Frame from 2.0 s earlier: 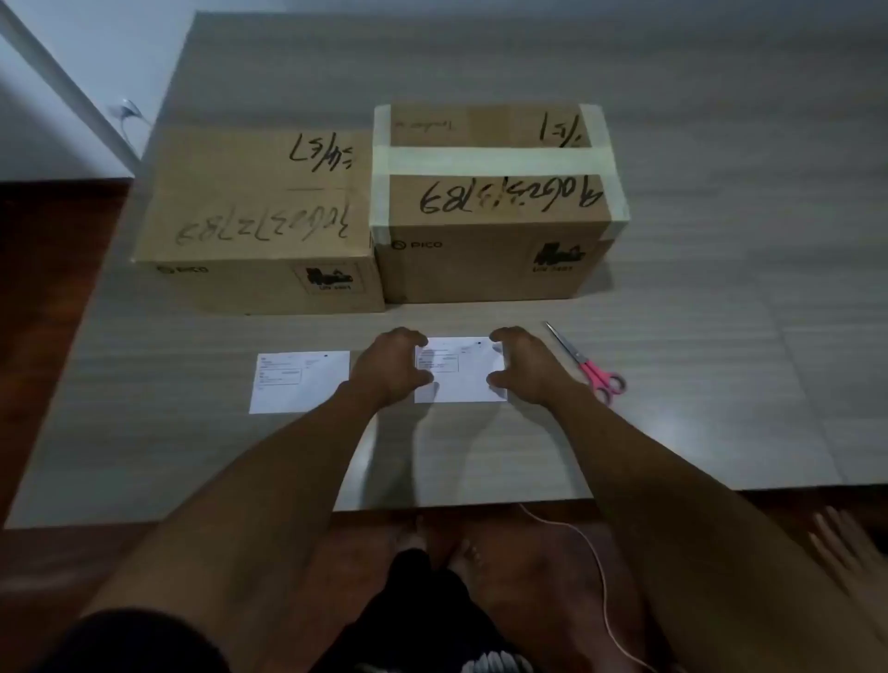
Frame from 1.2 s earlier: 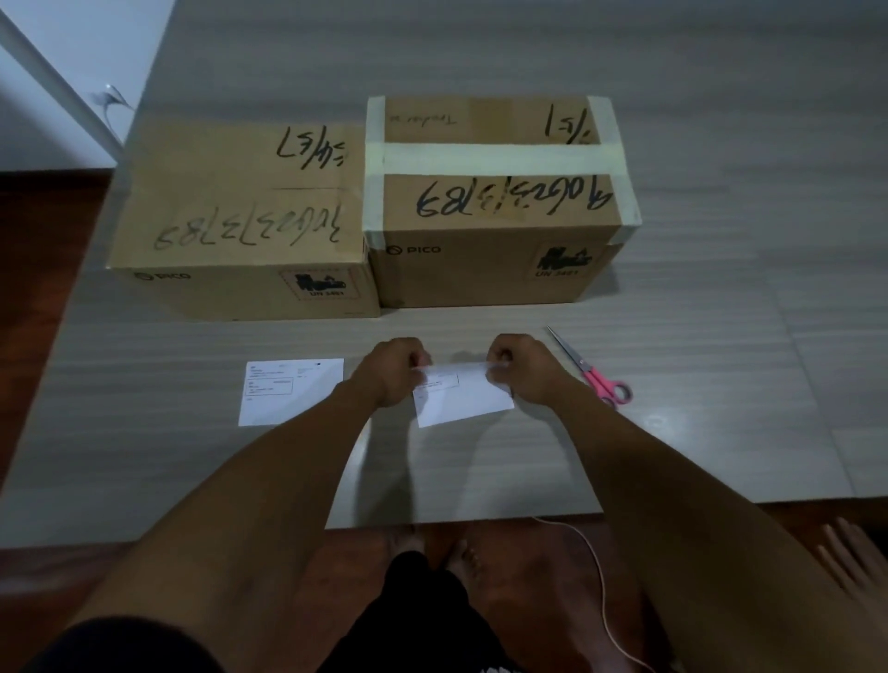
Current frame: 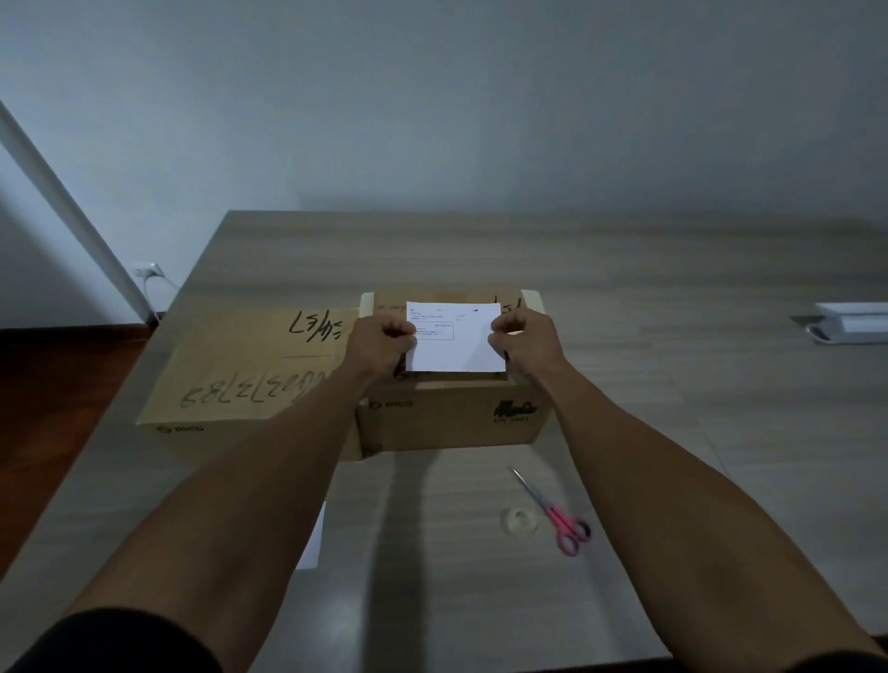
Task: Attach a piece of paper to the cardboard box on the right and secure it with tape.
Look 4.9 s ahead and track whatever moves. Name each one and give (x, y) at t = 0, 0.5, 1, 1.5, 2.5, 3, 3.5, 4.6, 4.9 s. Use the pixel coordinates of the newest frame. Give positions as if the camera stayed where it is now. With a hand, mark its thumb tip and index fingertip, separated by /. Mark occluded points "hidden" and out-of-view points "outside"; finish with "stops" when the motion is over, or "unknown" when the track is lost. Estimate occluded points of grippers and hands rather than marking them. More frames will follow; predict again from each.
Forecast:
pink-handled scissors: (554, 515) (554, 515) (554, 515) (554, 515) (559, 507) (593, 484) (599, 399) (562, 349) (562, 349)
small roll of clear tape: (520, 520) (520, 520) (520, 520) (520, 520) (525, 521) (517, 486) (488, 389) (450, 321) (454, 316)
left hand: (410, 342)/(411, 337) (422, 345)/(420, 332) (428, 341)/(422, 328) (481, 391)/(473, 394) (537, 548)/(525, 522) (522, 508)/(516, 490) (501, 408)/(487, 391) (442, 335)/(442, 323) (447, 328)/(448, 319)
right hand: (495, 342)/(496, 331) (488, 338)/(486, 331) (503, 331)/(500, 320) (553, 382)/(554, 386) (555, 522)/(557, 517) (557, 497)/(566, 491) (548, 397)/(556, 402) (476, 332)/(467, 285) (470, 328)/(472, 290)

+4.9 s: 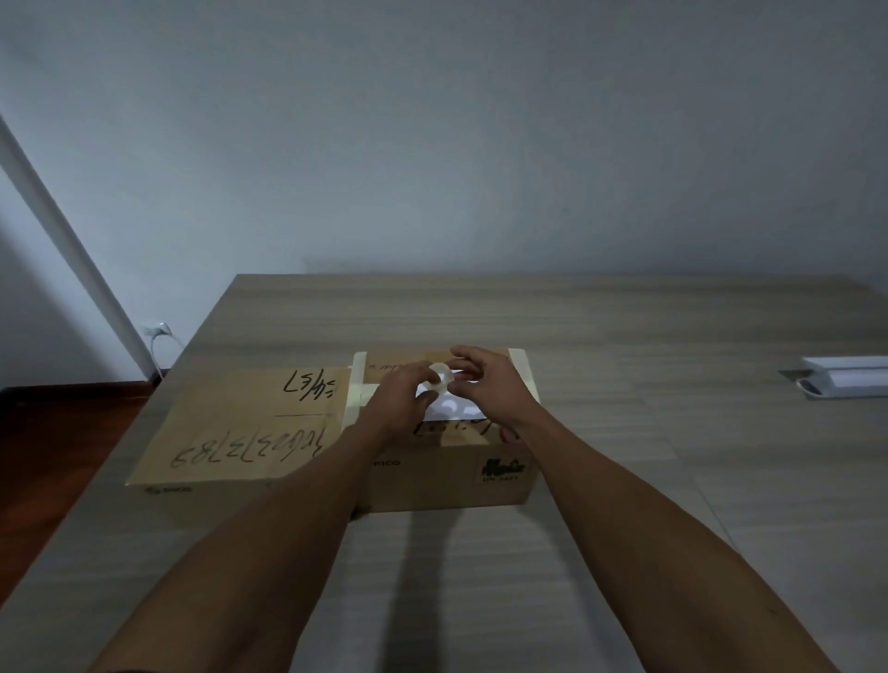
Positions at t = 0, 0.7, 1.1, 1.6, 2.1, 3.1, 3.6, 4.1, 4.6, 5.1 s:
pink-handled scissors: (508, 432) (508, 432) (508, 432) (508, 432) (508, 432) (508, 432) (513, 401) (511, 393) (507, 355) (485, 370)
small roll of clear tape: (438, 376) (452, 380) (444, 380) (443, 377) (448, 381) (449, 387) (456, 391) (456, 388) (426, 372) (411, 369)
left hand: (431, 389)/(433, 380) (446, 391)/(448, 386) (450, 374)/(434, 396) (451, 366)/(447, 375) (457, 375)/(449, 369) (453, 391)/(456, 347) (464, 390)/(462, 346) (464, 385)/(460, 343) (434, 370)/(432, 328) (418, 371)/(427, 327)
right hand: (453, 388)/(456, 351) (475, 368)/(470, 356) (480, 347)/(471, 335) (470, 341)/(460, 329) (468, 324)/(458, 301) (497, 352)/(494, 351) (514, 435)/(531, 412) (517, 416)/(532, 396) (519, 386)/(534, 380) (492, 386)/(496, 395)

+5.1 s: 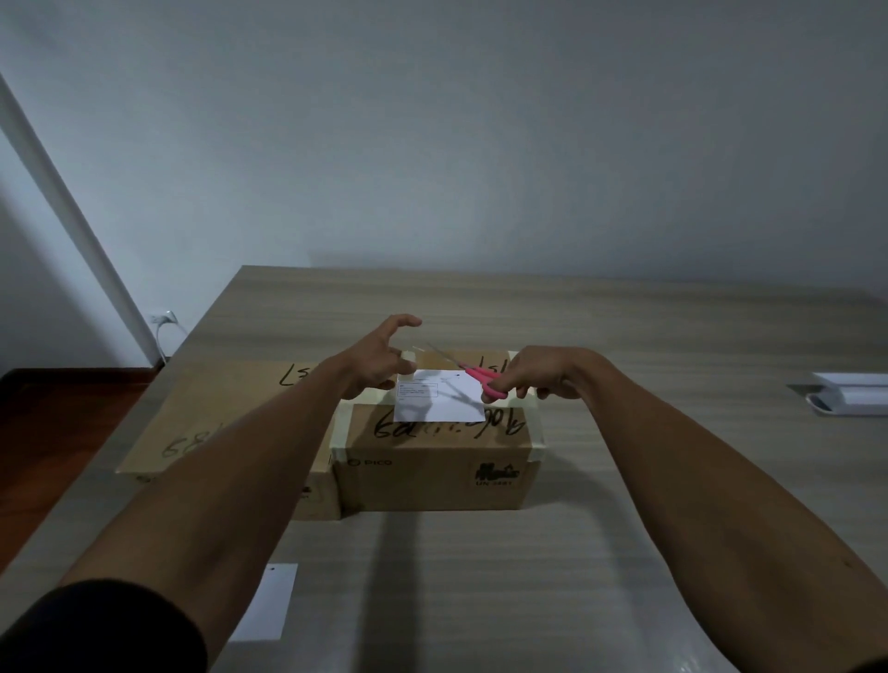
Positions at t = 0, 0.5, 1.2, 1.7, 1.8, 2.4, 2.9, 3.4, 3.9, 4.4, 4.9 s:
pink-handled scissors: (476, 373) (477, 371) (507, 397) stops
small roll of clear tape: (405, 368) (421, 376) (431, 377) (428, 386) (427, 386) (428, 386) (422, 383) (407, 360) hidden hidden hidden
left hand: (412, 370)/(424, 326) (425, 381)/(447, 345) (435, 380)/(435, 320) (432, 397)/(450, 333) (431, 396)/(451, 333) (432, 396)/(448, 338) (431, 380)/(420, 329) (437, 335)/(403, 315) (413, 351)/(385, 333) (397, 352)/(374, 329) (397, 330)/(377, 308)
right hand: (487, 389)/(491, 398) (487, 390)/(495, 398) (512, 420)/(527, 409) (483, 338)/(473, 330) (465, 331)/(457, 311) (451, 342)/(457, 338) (453, 322)/(457, 332) (447, 323)/(447, 325) (431, 345)/(440, 352) (428, 344)/(421, 342) (409, 321)/(408, 335)

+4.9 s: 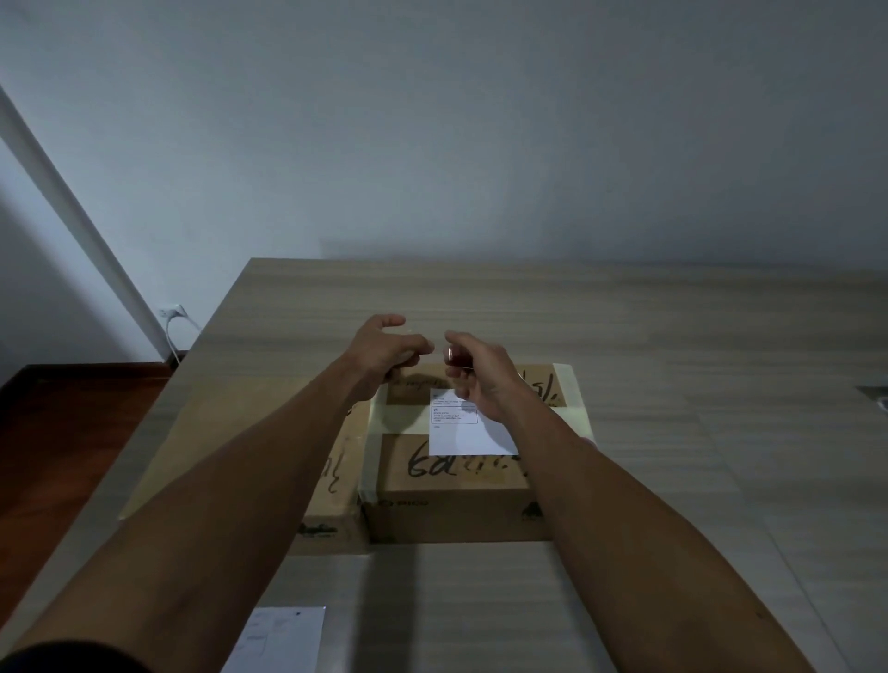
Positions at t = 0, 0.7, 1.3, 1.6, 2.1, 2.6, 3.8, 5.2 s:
small roll of clear tape: hidden hidden hidden hidden hidden hidden (475, 407) (501, 424)
left hand: (432, 352)/(406, 322) (430, 375)/(396, 346) (435, 389)/(401, 356) (435, 390)/(401, 357) (432, 387)/(391, 351) (428, 378)/(397, 327) (496, 385)/(468, 367) (519, 414)/(516, 368)
right hand: (445, 340)/(444, 356) (446, 376)/(450, 378) (453, 388)/(452, 387) (457, 390)/(454, 391) (457, 390)/(460, 386) (467, 374)/(465, 363) (498, 361)/(496, 364) (523, 351)/(529, 324)

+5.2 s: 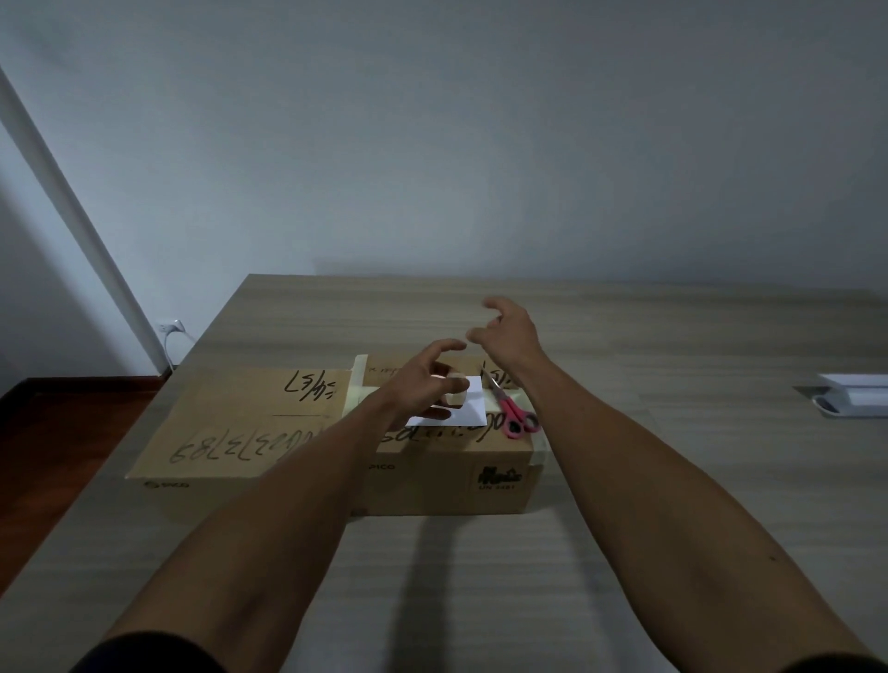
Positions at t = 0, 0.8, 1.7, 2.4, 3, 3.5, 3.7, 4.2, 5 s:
pink-handled scissors: (509, 407) (515, 406) (498, 379) (508, 399) (509, 416) stops
small roll of clear tape: (452, 390) (456, 393) (437, 374) (451, 389) (456, 390) (465, 389) (465, 388) hidden hidden
left hand: (466, 381)/(465, 345) (466, 386)/(464, 352) (444, 377)/(456, 342) (461, 388)/(469, 342) (464, 390)/(462, 327) (475, 385)/(475, 319) (475, 386)/(474, 321) (406, 344)/(382, 339) (470, 352)/(438, 330)
right hand: (471, 332)/(478, 311) (524, 427)/(538, 413) (513, 399)/(517, 404) (513, 413)/(533, 419) (507, 406)/(517, 407) (472, 331)/(467, 348) (470, 342)/(470, 347) (476, 342)/(480, 347) (481, 359)/(483, 361)

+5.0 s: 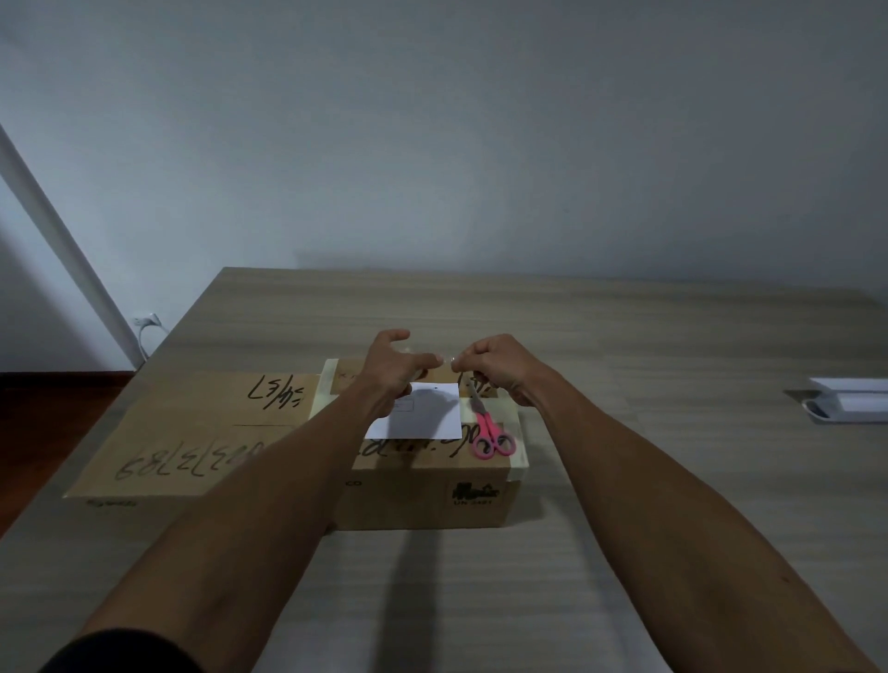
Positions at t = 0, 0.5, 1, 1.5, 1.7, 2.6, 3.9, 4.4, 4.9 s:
left hand: (443, 361)/(410, 335) (441, 367)/(411, 339) (446, 375)/(412, 347) (443, 378)/(407, 348) (443, 380)/(408, 350) (444, 378)/(392, 338) (433, 399)/(406, 353) (424, 386)/(415, 386) (423, 380)/(417, 355)
right hand: (455, 368)/(457, 371) (457, 375)/(478, 368) (458, 380)/(473, 372) (461, 379)/(472, 373) (460, 380)/(470, 374) (456, 384)/(478, 377) (430, 377)/(429, 380) (425, 344)/(426, 348) (422, 338)/(424, 339)

